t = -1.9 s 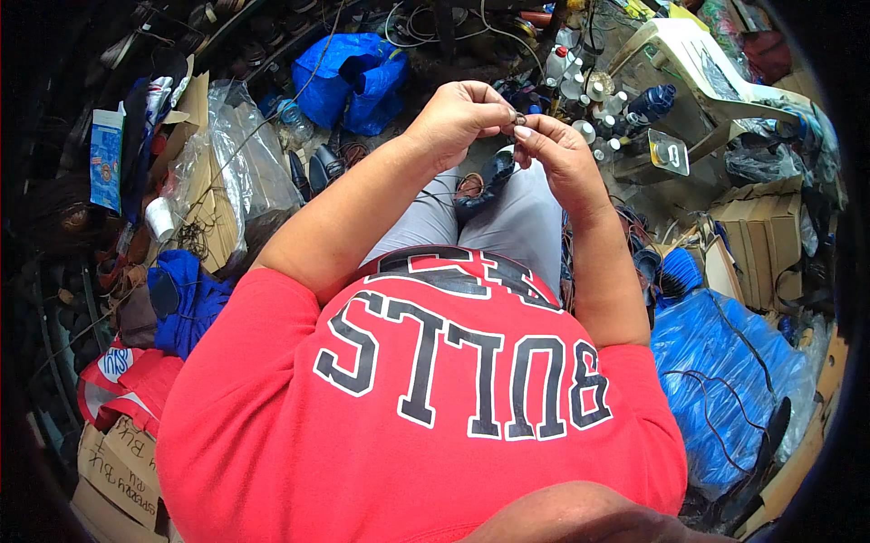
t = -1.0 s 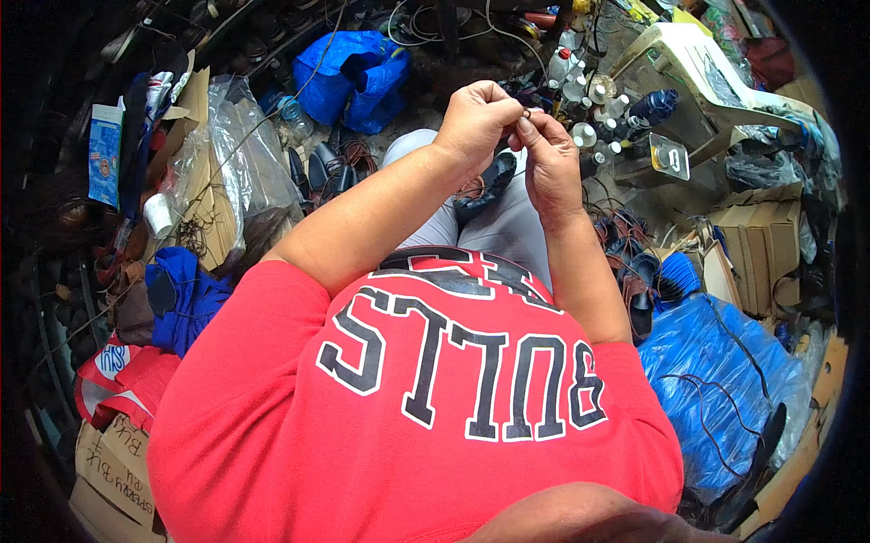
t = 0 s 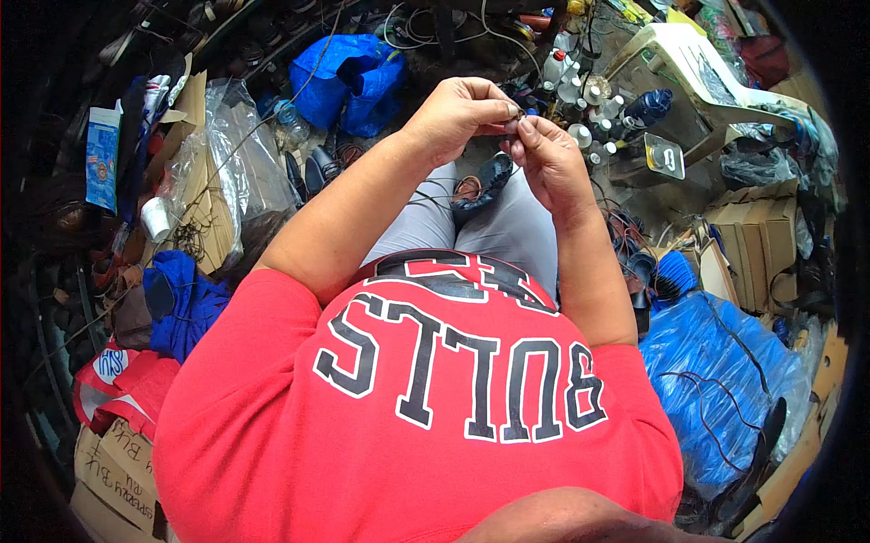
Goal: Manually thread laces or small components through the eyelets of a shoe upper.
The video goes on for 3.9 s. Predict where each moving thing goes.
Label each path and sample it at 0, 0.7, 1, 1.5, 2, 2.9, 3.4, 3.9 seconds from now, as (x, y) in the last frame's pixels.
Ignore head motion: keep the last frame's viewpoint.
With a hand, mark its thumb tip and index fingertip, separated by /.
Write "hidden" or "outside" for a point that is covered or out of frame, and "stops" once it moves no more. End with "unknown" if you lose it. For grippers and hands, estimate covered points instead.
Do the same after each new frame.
left hand: (513, 106)/(516, 107) (518, 102)/(516, 106) (520, 102)/(513, 106) (517, 88)/(528, 86) (515, 97)/(516, 97) (513, 110)/(508, 106) (516, 107)/(515, 105) (517, 100)/(518, 97)
right hand: (530, 122)/(515, 123) (529, 114)/(517, 119) (524, 116)/(514, 115) (545, 112)/(529, 114) (541, 121)/(515, 124) (529, 115)/(535, 115) (532, 114)/(535, 101) (537, 121)/(524, 121)

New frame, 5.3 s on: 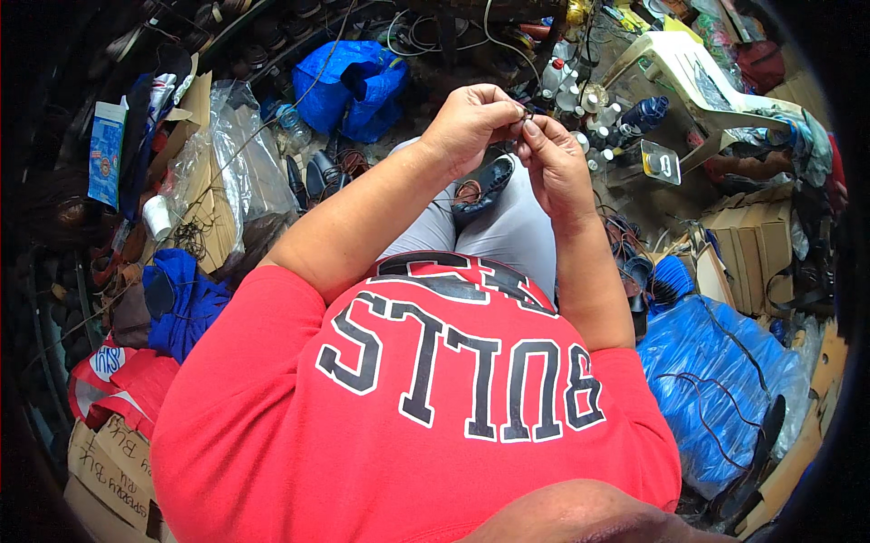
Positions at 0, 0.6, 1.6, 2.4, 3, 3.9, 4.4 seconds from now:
thin black shoelace: (526, 117) (514, 119) (500, 149) (489, 145) (489, 143) (484, 152) (465, 151)
left hand: (520, 108)/(515, 113) (499, 109)/(506, 108) (494, 150)/(493, 145) (481, 142)/(483, 135) (472, 130)/(485, 116) (456, 140)/(452, 131) (449, 142)/(445, 134)
right hand: (529, 125)/(519, 123) (524, 126)/(521, 130) (510, 160)/(512, 153) (496, 159)/(498, 154) (501, 152)/(488, 151) (514, 164)/(512, 163) (477, 166)/(476, 158)

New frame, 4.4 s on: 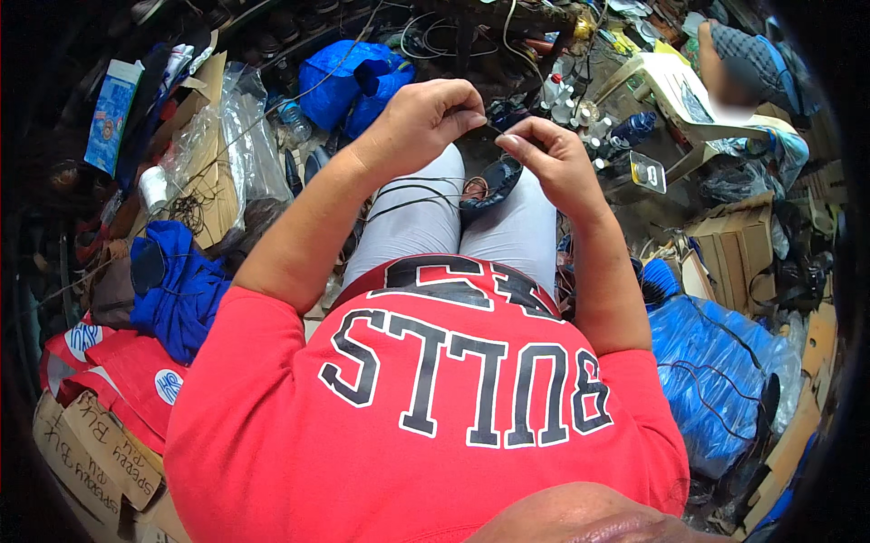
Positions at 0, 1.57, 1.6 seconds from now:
thin black shoelace: (492, 129) (414, 189) (412, 189)
left hand: (480, 119)/(476, 113) (439, 121)/(446, 128) (435, 122)/(443, 129)
right hand: (502, 143)/(499, 138) (531, 146)/(517, 134) (528, 161)/(516, 147)

